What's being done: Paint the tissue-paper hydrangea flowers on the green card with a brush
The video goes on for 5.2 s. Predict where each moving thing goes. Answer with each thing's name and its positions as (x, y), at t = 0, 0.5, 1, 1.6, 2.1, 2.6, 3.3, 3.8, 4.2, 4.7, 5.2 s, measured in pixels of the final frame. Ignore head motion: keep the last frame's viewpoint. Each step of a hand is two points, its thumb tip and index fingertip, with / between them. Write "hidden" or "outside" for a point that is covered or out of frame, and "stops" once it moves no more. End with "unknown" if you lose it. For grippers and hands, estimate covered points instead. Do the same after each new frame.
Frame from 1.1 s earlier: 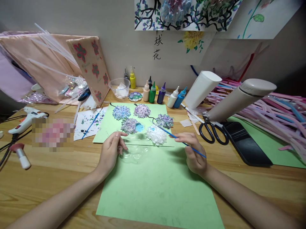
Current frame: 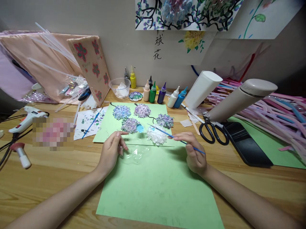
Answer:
thin blue paintbrush: (177, 139) (174, 101) (155, 110) (156, 109) (156, 110) (156, 110) (157, 109) (164, 109) (151, 124) (158, 111) (152, 116)
clear plastic flower-shaped paint palette: (135, 147) (137, 158) (139, 163) (139, 163) (139, 163) (139, 163) (139, 162) (137, 158) stops
left hand: (121, 132)/(128, 134) (123, 135)/(128, 143) (127, 138)/(131, 147) (127, 138)/(131, 148) (127, 138)/(131, 147) (127, 138)/(131, 147) (127, 138)/(131, 147) (124, 136)/(129, 145) stops
right hand: (186, 145)/(173, 140) (185, 85)/(171, 103) (157, 96)/(155, 109) (156, 97)/(154, 109) (159, 95)/(156, 108) (160, 94)/(157, 107) (159, 95)/(156, 108) (170, 87)/(164, 109) (147, 116)/(151, 130) (158, 103)/(157, 117) (149, 108)/(152, 117)

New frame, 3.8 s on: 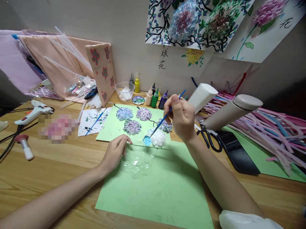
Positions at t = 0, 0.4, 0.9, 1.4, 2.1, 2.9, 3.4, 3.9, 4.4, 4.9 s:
thin blue paintbrush: (168, 113) (156, 125) (162, 115) (155, 119) (154, 118) (168, 119) (155, 121) (152, 122) (155, 120) (155, 119)
right hand: (174, 95)/(167, 113) (154, 117)/(155, 130) (163, 108)/(160, 120) (153, 111)/(154, 120) (154, 110)/(154, 120) (173, 108)/(164, 122) (154, 109)/(154, 121) (151, 113)/(152, 123) (155, 109)/(154, 120) (155, 108)/(154, 118)

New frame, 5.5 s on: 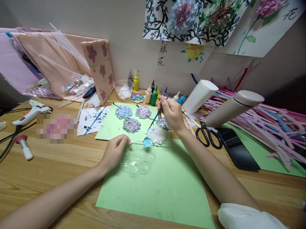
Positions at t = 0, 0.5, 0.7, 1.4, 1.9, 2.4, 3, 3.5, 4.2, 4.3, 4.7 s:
thin blue paintbrush: (157, 115) (158, 115) (152, 122) (156, 116) (154, 115) (155, 116) (156, 116) (162, 112) (158, 119) (161, 114) (154, 116)
right hand: (161, 97)/(158, 110) (161, 95)/(159, 111) (149, 110)/(152, 124) (158, 101)/(157, 115) (154, 103)/(153, 116) (156, 100)/(155, 114) (159, 98)/(158, 111) (165, 91)/(163, 108) (156, 107)/(156, 121) (161, 100)/(160, 116) (152, 106)/(153, 117)

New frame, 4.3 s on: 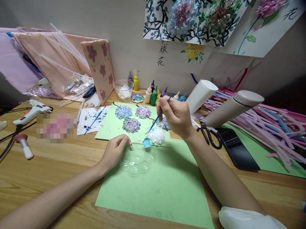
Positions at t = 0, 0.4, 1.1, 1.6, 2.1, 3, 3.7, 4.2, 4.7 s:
thin blue paintbrush: (160, 114) (154, 116) (153, 118) (153, 118) (153, 118) (153, 123) (150, 118) (152, 118) (155, 121)
right hand: (160, 100)/(159, 116) (151, 105)/(153, 116) (152, 105)/(152, 116) (151, 105)/(152, 116) (152, 105)/(152, 115) (151, 111)/(153, 124) (148, 109)/(150, 119) (150, 106)/(152, 116) (153, 112)/(154, 126)

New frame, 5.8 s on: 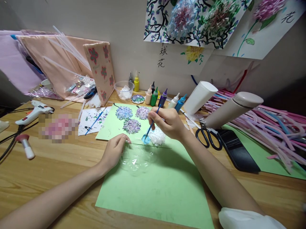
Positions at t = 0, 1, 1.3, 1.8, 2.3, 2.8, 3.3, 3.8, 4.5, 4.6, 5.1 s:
thin blue paintbrush: (152, 123) (154, 121) (155, 121) (153, 116) (151, 119) (152, 119) (150, 120) (150, 122) (150, 121) (149, 121) (179, 120)
clear plastic flower-shaped paint palette: (137, 156) (137, 157) (137, 157) (138, 160) (138, 160) (138, 160) (138, 160) (138, 160) (138, 160) (138, 160) (136, 149)
right hand: (150, 114)/(151, 126) (152, 111)/(154, 122) (151, 113)/(154, 124) (151, 107)/(153, 117) (150, 108)/(152, 119) (149, 109)/(151, 120) (147, 112)/(149, 121) (146, 113)/(150, 122) (145, 113)/(149, 122) (145, 114)/(149, 122) (189, 121)/(178, 121)

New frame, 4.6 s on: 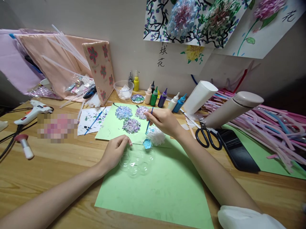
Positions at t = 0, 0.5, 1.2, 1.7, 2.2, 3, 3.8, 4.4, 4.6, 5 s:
thin blue paintbrush: (149, 121) (179, 119) (169, 146) (189, 134) (188, 135) (180, 136) (176, 135) (175, 136) (177, 136) (173, 137)
clear plastic flower-shaped paint palette: (138, 160) (135, 148) (139, 148) (137, 154) stops
left hand: (129, 137)/(131, 146) (122, 133)/(128, 139) (125, 134)/(130, 139) (126, 134)/(129, 143) (127, 135)/(129, 144) stops
right hand: (145, 113)/(149, 122) (189, 121)/(178, 121) (176, 153)/(168, 149) (193, 135)/(189, 136) (192, 135)/(187, 136) (185, 137)/(179, 138) (182, 138)/(176, 137) (181, 139)/(174, 138) (181, 139)/(175, 138) (177, 140)/(171, 139)

